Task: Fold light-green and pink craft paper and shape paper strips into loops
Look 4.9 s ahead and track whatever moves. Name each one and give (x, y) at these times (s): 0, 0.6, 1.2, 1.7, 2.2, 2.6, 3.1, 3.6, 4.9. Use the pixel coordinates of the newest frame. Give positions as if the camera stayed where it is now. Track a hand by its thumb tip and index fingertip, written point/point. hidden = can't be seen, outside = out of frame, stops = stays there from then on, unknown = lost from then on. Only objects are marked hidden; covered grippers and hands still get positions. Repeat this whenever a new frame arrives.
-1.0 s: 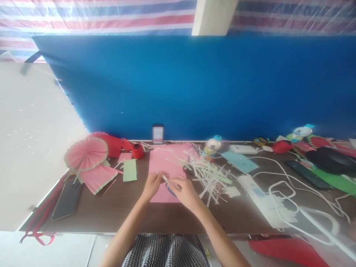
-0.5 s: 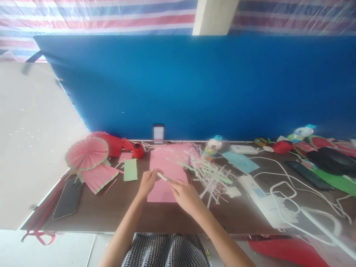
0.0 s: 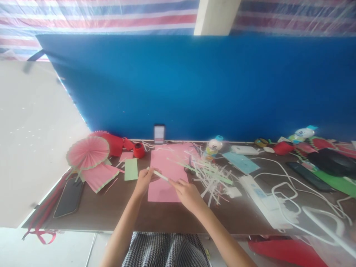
roll of double-sided tape: hidden hidden hidden hidden hidden (174, 191) (183, 189) (181, 190) (188, 187)
left hand: (153, 167)/(158, 170) (153, 167)/(158, 171) (163, 173)/(167, 172) (157, 170)/(163, 173) (156, 170)/(162, 173) (147, 166)/(154, 164) (170, 185)/(175, 181) (170, 185)/(174, 187) (165, 173)/(168, 176)
right hand: (178, 186)/(168, 178) (179, 187)/(168, 178) (178, 186)/(168, 178) (179, 186)/(169, 179) (175, 185)/(170, 176) (174, 184)/(171, 184) (176, 184)/(173, 185) (177, 184)/(174, 180) (191, 185)/(187, 181)

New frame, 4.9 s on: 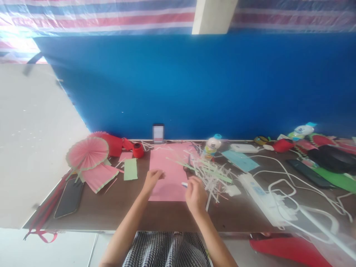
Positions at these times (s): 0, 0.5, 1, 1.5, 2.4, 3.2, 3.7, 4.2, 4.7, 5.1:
light-green paper strip: (156, 177) hidden hidden hidden (147, 169) stops
light-green paper strip: hidden hidden (176, 156) (173, 157) (167, 161) (167, 165) (162, 163) (166, 167) stops
roll of double-sided tape: (186, 185) (198, 201) (208, 209) (213, 213) (169, 179) (169, 180) (171, 176) hidden hidden hidden
left hand: (163, 171)/(166, 174) (164, 163)/(166, 162) (171, 152)/(170, 152) unknown
right hand: (190, 183)/(185, 179) (202, 189)/(200, 187) (213, 197)/(210, 196) (217, 199)/(215, 198) (170, 163)/(169, 164) (171, 166)/(172, 164) (173, 173)/(168, 170) stops

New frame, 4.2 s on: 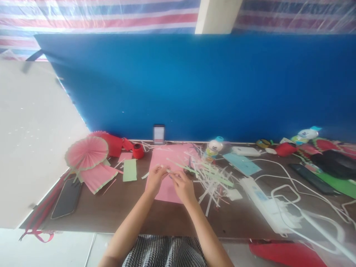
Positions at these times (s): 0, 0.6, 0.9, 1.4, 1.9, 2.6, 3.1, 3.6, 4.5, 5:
light-green paper strip: (166, 170) (166, 169) (165, 169) (166, 170) (166, 171) (163, 170) (161, 174) (161, 174) (163, 182) (165, 186)
roll of double-sided tape: hidden hidden hidden (174, 180) hidden hidden (173, 187) (174, 188) (175, 188) (180, 189)
left hand: (166, 167)/(168, 167) (163, 164)/(165, 164) (162, 164)/(164, 164) (163, 165)/(164, 165) (164, 167)/(166, 165) (157, 165)/(160, 163) (164, 171)/(168, 170) (162, 169)/(166, 171) (151, 167)/(150, 161) (172, 185)/(173, 186)
right hand: (175, 178)/(167, 173) (175, 177)/(168, 173) (174, 177)/(168, 173) (178, 180)/(170, 174) (180, 181)/(170, 175) (180, 183)/(171, 178) (177, 185)/(170, 180) (180, 186)/(169, 180) (176, 183)/(173, 183) (177, 183)/(173, 183)

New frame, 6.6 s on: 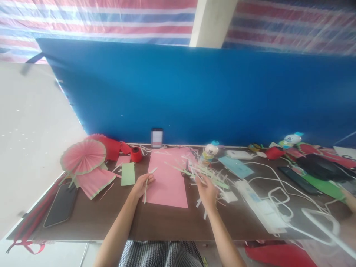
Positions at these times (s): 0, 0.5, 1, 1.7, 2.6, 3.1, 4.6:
light-green paper strip: (146, 190) (146, 195) (150, 193) (161, 171) (163, 174) (163, 174) (169, 170)
left hand: (150, 173)/(150, 175) (159, 182)/(161, 186) (153, 177)/(156, 180) (154, 168)/(154, 169) (159, 172)/(157, 167) (161, 173)/(161, 171) (155, 171)/(151, 166)
right hand: (197, 177)/(197, 174) (177, 172)/(172, 168) (180, 168)/(175, 162) (170, 171)/(170, 170) (172, 173)/(170, 169) (171, 174)/(167, 172) (194, 169)/(192, 169)

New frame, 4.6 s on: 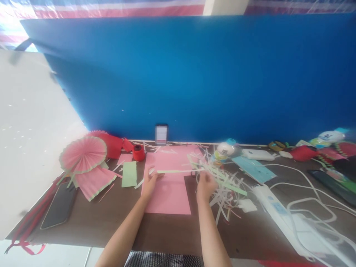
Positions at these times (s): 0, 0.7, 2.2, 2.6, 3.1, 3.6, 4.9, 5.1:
light-green paper strip: (175, 171) (168, 176) (183, 200) (182, 203) (159, 162) (156, 158) stops
pink paper sheet: (168, 185) (168, 185) (166, 196) (165, 200) (160, 198) (158, 193) (160, 191) (160, 191)
left hand: (158, 172)/(154, 167) (161, 176)/(162, 169) (155, 165)/(151, 161) (157, 166)/(155, 158) (156, 160)/(157, 156) (154, 158)/(157, 156) stops
right hand: (204, 172)/(201, 171) (172, 179)/(167, 177) (177, 191)/(175, 193) (173, 197)/(174, 200) (158, 160)/(162, 164) (155, 156)/(160, 160) stops

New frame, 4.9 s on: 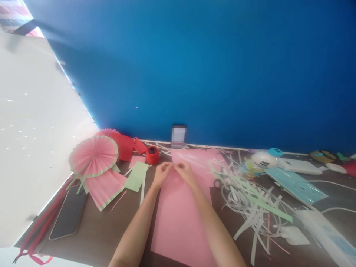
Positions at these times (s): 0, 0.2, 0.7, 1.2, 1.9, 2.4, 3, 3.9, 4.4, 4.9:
light-green paper strip: (174, 165) (174, 165) (176, 166) (176, 165) (178, 166) (179, 169) stops
pink paper sheet: (181, 209) (182, 209) (183, 211) (184, 212) (185, 214) (188, 220) (191, 220) (188, 218) (186, 217) (184, 218)
right hand: (173, 164)/(178, 168) (173, 164)/(177, 169) (177, 167)/(177, 168) (181, 166)/(178, 164) (179, 167)/(178, 170) (179, 170)/(179, 173) (187, 171)/(184, 167) (188, 170)/(186, 171) (192, 172)/(191, 171) (188, 170)/(189, 170)

